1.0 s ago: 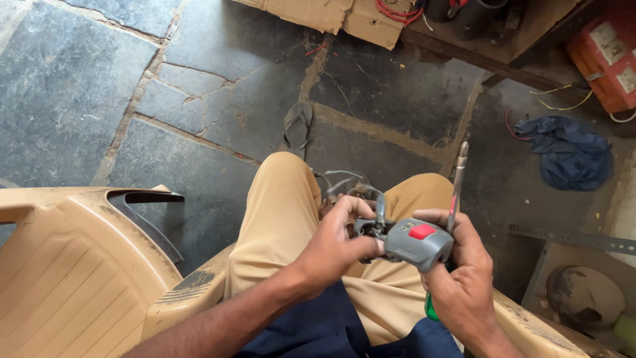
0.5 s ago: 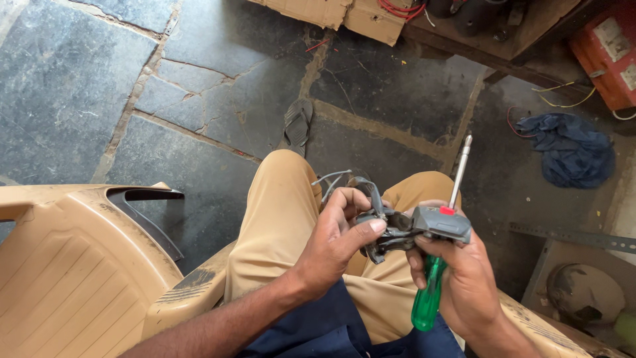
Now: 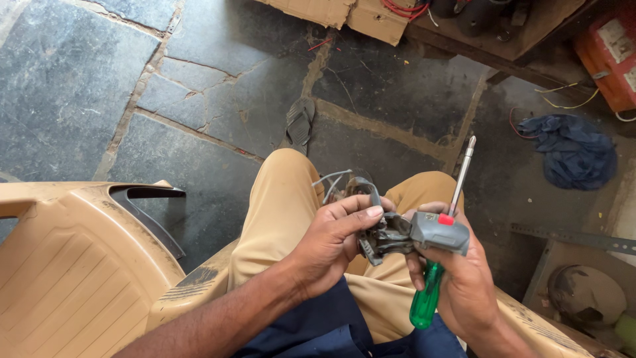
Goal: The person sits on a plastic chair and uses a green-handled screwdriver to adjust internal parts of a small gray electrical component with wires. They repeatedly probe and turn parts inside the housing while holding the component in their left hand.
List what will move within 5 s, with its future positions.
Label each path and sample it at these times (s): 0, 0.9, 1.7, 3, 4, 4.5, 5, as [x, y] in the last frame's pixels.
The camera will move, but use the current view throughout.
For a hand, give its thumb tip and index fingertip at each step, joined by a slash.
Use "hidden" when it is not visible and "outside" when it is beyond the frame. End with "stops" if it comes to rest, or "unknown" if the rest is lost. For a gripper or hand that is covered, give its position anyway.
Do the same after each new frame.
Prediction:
green-handled screwdriver: [445, 235] [434, 231] [463, 232] [574, 231] [464, 292] [437, 295] [510, 261]
gray switch housing with red button and wires: [411, 234] [417, 226] [376, 206] [379, 202] [389, 207] [385, 214] [392, 221]
left hand: [376, 208]/[389, 207] [379, 216]/[386, 206] [366, 215]/[384, 209] [348, 186]/[362, 184] [344, 186]/[374, 187] [360, 202]/[371, 195] [349, 180]/[383, 198]
right hand: [425, 243]/[424, 210] [416, 230]/[410, 217] [462, 213]/[475, 171] [608, 223]/[550, 235] [429, 262]/[416, 240] [405, 263]/[395, 245] [448, 253]/[469, 215]

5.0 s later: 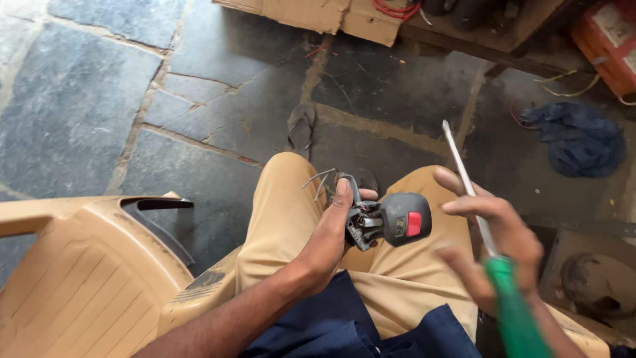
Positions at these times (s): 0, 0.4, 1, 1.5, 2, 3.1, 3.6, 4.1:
green-handled screwdriver: [492, 251] [468, 259] [499, 229] [484, 238] [497, 292] [460, 295] [461, 292] [455, 296]
gray switch housing with red button and wires: [386, 220] [394, 233] [405, 231] [394, 237] [376, 215] stops
left hand: [340, 183]/[377, 198] [364, 205]/[385, 205] [367, 212]/[391, 212] [368, 234]/[383, 224] [360, 220]/[358, 197] [374, 216]/[367, 187] [371, 214]/[365, 192] [367, 217]/[363, 191]
right hand: [433, 246]/[451, 209] [415, 254]/[439, 230] [462, 205]/[455, 208] [442, 215]/[436, 218] [450, 246]/[437, 220] [421, 259]/[410, 240] [422, 258]/[410, 241] [410, 262]/[401, 242]

